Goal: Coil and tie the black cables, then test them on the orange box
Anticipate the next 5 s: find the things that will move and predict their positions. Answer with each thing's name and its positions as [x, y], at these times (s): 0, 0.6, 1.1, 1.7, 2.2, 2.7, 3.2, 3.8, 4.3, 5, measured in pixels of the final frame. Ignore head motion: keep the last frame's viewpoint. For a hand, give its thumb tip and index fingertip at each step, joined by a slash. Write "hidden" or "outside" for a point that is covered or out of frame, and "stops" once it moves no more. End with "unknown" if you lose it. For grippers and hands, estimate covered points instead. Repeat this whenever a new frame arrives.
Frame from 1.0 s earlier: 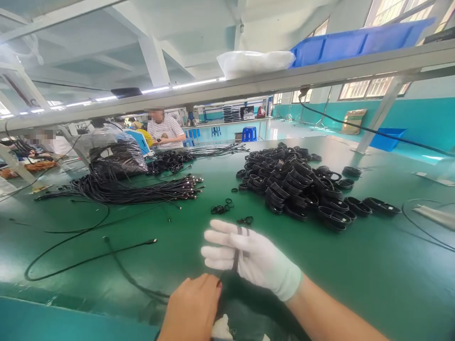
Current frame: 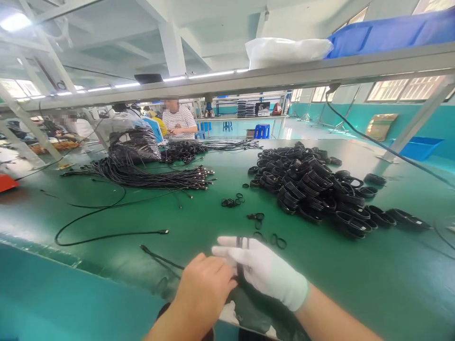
black cable: [240, 269] [244, 250] [233, 279] [238, 288] [230, 267] [239, 283] [227, 274] [233, 257] [232, 258] [279, 210]
left hand: [229, 276]/[227, 285] [214, 255]/[223, 264] [226, 273]/[218, 276] [225, 256]/[223, 259] [224, 263]/[228, 262] [232, 274]/[250, 270] [223, 258]/[233, 272] [222, 249]/[226, 240] [223, 249]/[225, 250] [252, 240]/[255, 240]
right hand: [231, 249]/[221, 242] [246, 230]/[232, 221] [227, 266]/[215, 254] [233, 275]/[211, 281] [229, 288]/[213, 305] [242, 329]/outside [247, 253]/[228, 244] [223, 269]/[212, 261] [218, 271]/[218, 273] [272, 200]/[267, 201]

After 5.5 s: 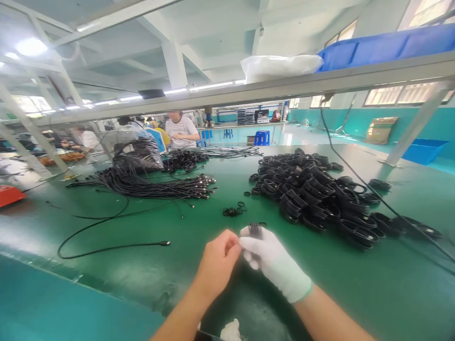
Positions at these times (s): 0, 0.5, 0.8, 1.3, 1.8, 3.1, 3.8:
black cable: [255, 237] [257, 257] [247, 251] [240, 264] [245, 246] [240, 260] [235, 249]
small black rubber band: [240, 243] [227, 280] [230, 284] [245, 293] [237, 254] hidden hidden
left hand: [240, 245]/[239, 252] [229, 285]/[230, 283] [227, 291]/[235, 263] [242, 299]/[238, 266] [233, 265]/[237, 278] [223, 245]/[240, 240] [228, 236]/[238, 232]
right hand: [241, 238]/[245, 235] [251, 283]/[250, 276] [236, 274]/[230, 252] [229, 288]/[227, 237] [238, 261]/[233, 244] [253, 249]/[231, 259] [236, 264]/[225, 241]

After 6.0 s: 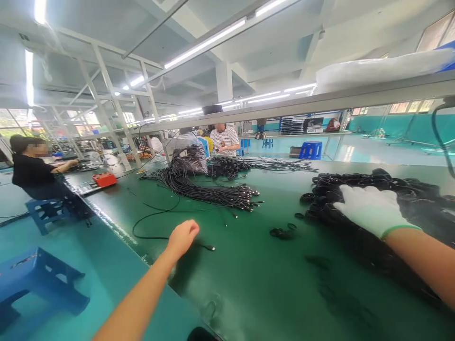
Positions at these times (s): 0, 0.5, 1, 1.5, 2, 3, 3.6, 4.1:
black cable: [174, 210] [209, 208] [261, 261] [238, 248] [244, 276] [263, 280] [426, 336] outside
left hand: [200, 230]/[199, 231] [238, 203]/[236, 202] [287, 274]/[293, 281] [310, 274]/[316, 283] [306, 327]/[301, 332] [288, 306]/[290, 325] unknown
right hand: [334, 201]/[340, 196] [326, 271]/[309, 251] [304, 304]/[282, 319] outside [335, 266]/[311, 255] [338, 270]/[305, 252] [358, 300]/[307, 262] [326, 334]/[286, 312]

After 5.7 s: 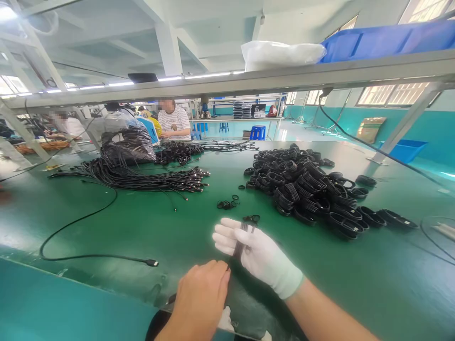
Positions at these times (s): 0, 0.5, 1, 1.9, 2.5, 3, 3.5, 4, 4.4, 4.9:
black cable: [240, 247] [229, 291] [229, 284] [229, 271] [228, 279] [230, 289] [224, 260] [225, 260] [221, 261] [225, 263]
left hand: [220, 269]/[223, 285] [223, 267]/[214, 266] [216, 250]/[217, 259] [223, 264]/[236, 261] [220, 267]/[233, 262] [221, 265]/[236, 269] [214, 250]/[228, 257] [213, 249]/[216, 247] [210, 248]/[214, 247] [210, 248]/[226, 240]
right hand: [237, 230]/[226, 222] [222, 285]/[203, 285] [225, 275]/[204, 280] [229, 297]/[222, 322] [227, 311]/[221, 338] [234, 271]/[221, 326] [217, 293]/[201, 250] [216, 263]/[208, 261] [212, 265]/[203, 262] [212, 268]/[207, 272]

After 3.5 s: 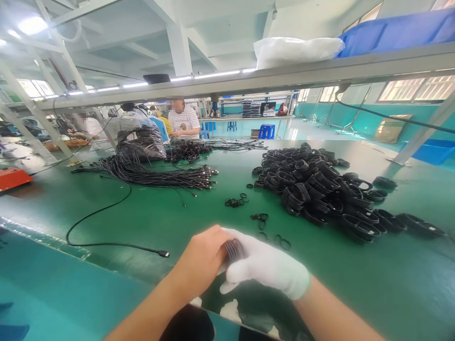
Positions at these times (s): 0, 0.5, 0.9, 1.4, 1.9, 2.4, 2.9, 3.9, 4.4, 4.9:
black cable: [234, 252] [234, 252] [230, 254] [234, 255] [250, 237] [280, 210] [256, 220] [248, 234] [241, 240] [254, 243]
small black rubber band: hidden hidden hidden hidden hidden hidden [239, 227] [231, 256] [230, 253] [240, 258]
left hand: [224, 242]/[237, 250] [223, 241]/[225, 240] [219, 241]/[223, 240] [219, 241]/[235, 235] [225, 227]/[230, 220] [265, 247]/[268, 247] [239, 224]/[238, 236] [226, 267]/[239, 230] [233, 256]/[231, 249] [230, 259]/[233, 275]
right hand: [227, 280]/[211, 241] [226, 254]/[218, 252] [223, 256]/[213, 253] [222, 259]/[217, 262] [247, 225]/[235, 230] [278, 197]/[269, 201] [244, 220]/[245, 217] [239, 253]/[228, 230] [236, 262]/[226, 225] [250, 267]/[238, 240]

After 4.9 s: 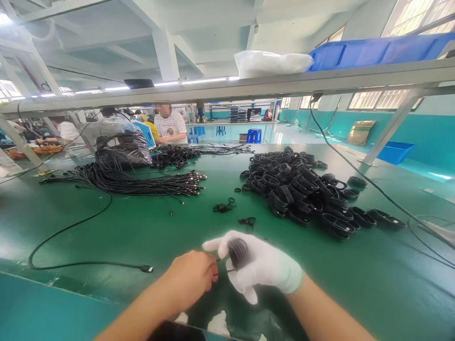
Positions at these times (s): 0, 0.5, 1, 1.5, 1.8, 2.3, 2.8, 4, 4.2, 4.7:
black cable: [238, 253] [238, 242] [223, 248] [218, 244] [217, 245] [214, 251] [226, 236] hidden hidden hidden
black cable: [31, 261] [31, 261] [31, 261] [31, 261] [31, 261] [31, 261] [31, 261] [197, 268] [158, 234] [150, 241]
left hand: [216, 272]/[220, 288] [216, 230]/[221, 225] [207, 234]/[222, 231] [216, 238]/[225, 228] [205, 238]/[222, 231] [202, 238]/[217, 235] [197, 236]/[200, 231] [189, 261]/[187, 268] [214, 241]/[218, 246] [227, 231]/[230, 243]
right hand: [235, 279]/[222, 251] [235, 266]/[220, 238] [234, 233]/[215, 250] [223, 238]/[208, 239] [217, 263]/[209, 239] [217, 256]/[204, 242] [229, 228]/[220, 226] [239, 208]/[234, 214] [217, 267]/[204, 286] [228, 270]/[207, 284]

